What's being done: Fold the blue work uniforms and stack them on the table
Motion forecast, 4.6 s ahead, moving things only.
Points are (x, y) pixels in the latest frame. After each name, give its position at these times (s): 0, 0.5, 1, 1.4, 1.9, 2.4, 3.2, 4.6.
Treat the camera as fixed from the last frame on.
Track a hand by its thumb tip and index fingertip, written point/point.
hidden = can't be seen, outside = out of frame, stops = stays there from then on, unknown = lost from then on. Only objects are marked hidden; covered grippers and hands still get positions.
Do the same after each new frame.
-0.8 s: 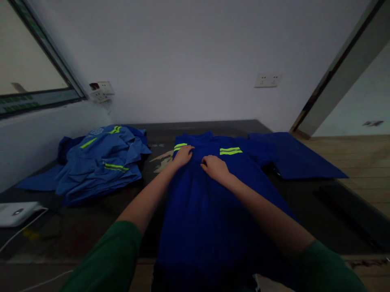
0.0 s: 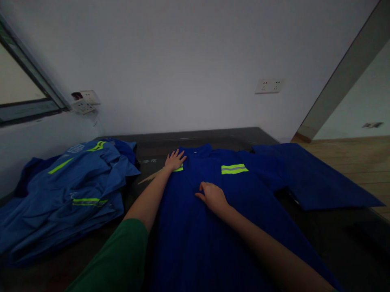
dark blue work shirt with reflective stripes: (224, 217) (219, 210) (217, 204) (219, 208) (221, 219) (221, 229) (220, 226) (221, 224)
left hand: (185, 157)/(184, 151) (172, 154)/(171, 155) (175, 149)/(174, 151) (174, 150)/(177, 149) (187, 164)/(187, 156) (195, 187)/(198, 185) (197, 186)/(199, 188) (201, 190)/(202, 190)
right hand: (197, 194)/(200, 191) (197, 193)/(200, 191) (197, 192)/(199, 191) (197, 193)/(199, 191) (199, 193)/(199, 190) (201, 194)/(202, 190) (200, 190)/(197, 187) (218, 169)/(214, 164)

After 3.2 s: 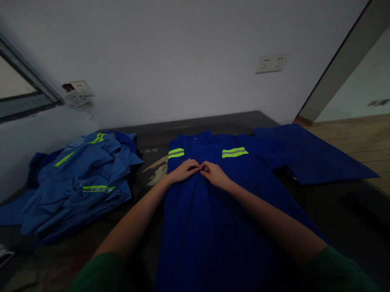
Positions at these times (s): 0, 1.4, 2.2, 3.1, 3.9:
left hand: (199, 169)/(200, 171) (203, 173)/(204, 173) (196, 168)/(200, 165) (203, 186)/(207, 174) (202, 187)/(201, 171)
right hand: (202, 173)/(199, 170) (219, 152)/(214, 148) (205, 175)/(202, 173) (212, 172)/(205, 171) (207, 191)/(199, 180)

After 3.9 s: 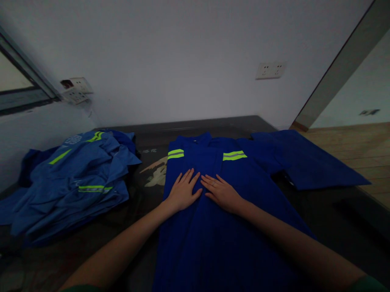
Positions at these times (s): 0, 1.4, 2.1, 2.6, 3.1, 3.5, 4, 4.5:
dark blue work shirt with reflective stripes: (221, 204) (229, 214) (236, 216) (224, 231) (210, 224) (210, 223) (211, 233) (211, 230)
left hand: (201, 189)/(200, 173) (199, 178)/(204, 166) (285, 168)/(285, 156) (211, 136)/(212, 133) (194, 156)/(183, 145) (185, 149)/(183, 145) (205, 212)/(219, 208) (221, 214)/(219, 213)
right hand: (206, 193)/(198, 182) outside/(356, 269) outside/(346, 282) outside outside outside outside outside/(265, 291)

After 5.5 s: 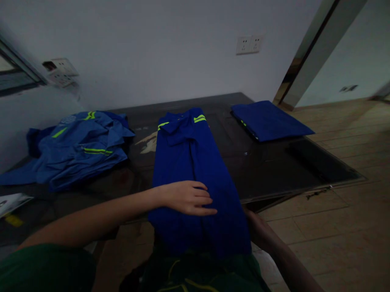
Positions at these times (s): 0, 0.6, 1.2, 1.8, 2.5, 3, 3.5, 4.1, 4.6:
dark blue work shirt with reflective stripes: (192, 172) (192, 173) (192, 172) (190, 172) (189, 163) stops
left hand: (204, 208)/(214, 214) (204, 219)/(195, 221) (212, 240)/(204, 241) (205, 241)/(198, 242) (197, 163)/(204, 164) (187, 156)/(196, 158) (175, 143)/(177, 144) (163, 142)/(163, 147) (166, 142)/(163, 145)
right hand: (238, 208)/(227, 212) (236, 216)/(241, 221) (228, 214)/(226, 210) unknown

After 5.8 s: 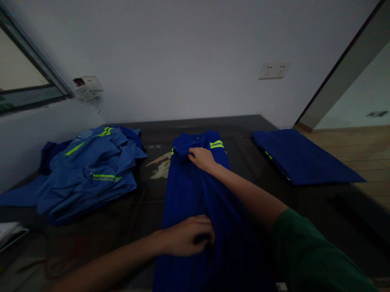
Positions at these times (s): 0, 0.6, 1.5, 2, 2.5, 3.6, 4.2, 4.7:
dark blue work shirt with reflective stripes: (205, 200) (204, 200) (201, 182) (199, 184) (199, 185) (201, 187) (201, 198) (201, 198)
left hand: (207, 237)/(212, 238) (214, 182)/(219, 176) (182, 147)/(180, 143) (180, 149)/(179, 145) (178, 152)/(180, 147) (200, 155)/(204, 149) (197, 174)/(199, 173) (202, 174)/(200, 172)
right hand: (189, 155)/(190, 156) (215, 164)/(209, 163) (212, 136)/(213, 137) (214, 133)/(217, 139) (214, 130)/(216, 136) (205, 148)/(209, 152) (203, 168)/(206, 172) (205, 167)/(210, 172)

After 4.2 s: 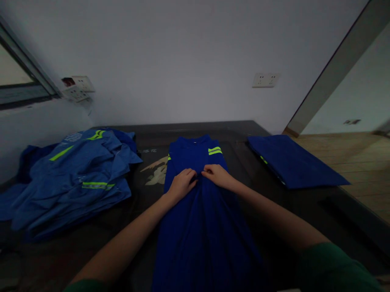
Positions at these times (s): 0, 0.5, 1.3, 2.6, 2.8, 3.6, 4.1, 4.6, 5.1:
left hand: (196, 180)/(198, 178) (200, 179)/(198, 178) (200, 181)/(198, 178) (208, 195)/(210, 194) (208, 194)/(211, 195) (208, 192)/(206, 198) (208, 191)/(207, 194) (205, 193)/(209, 195) (206, 197)/(204, 199)

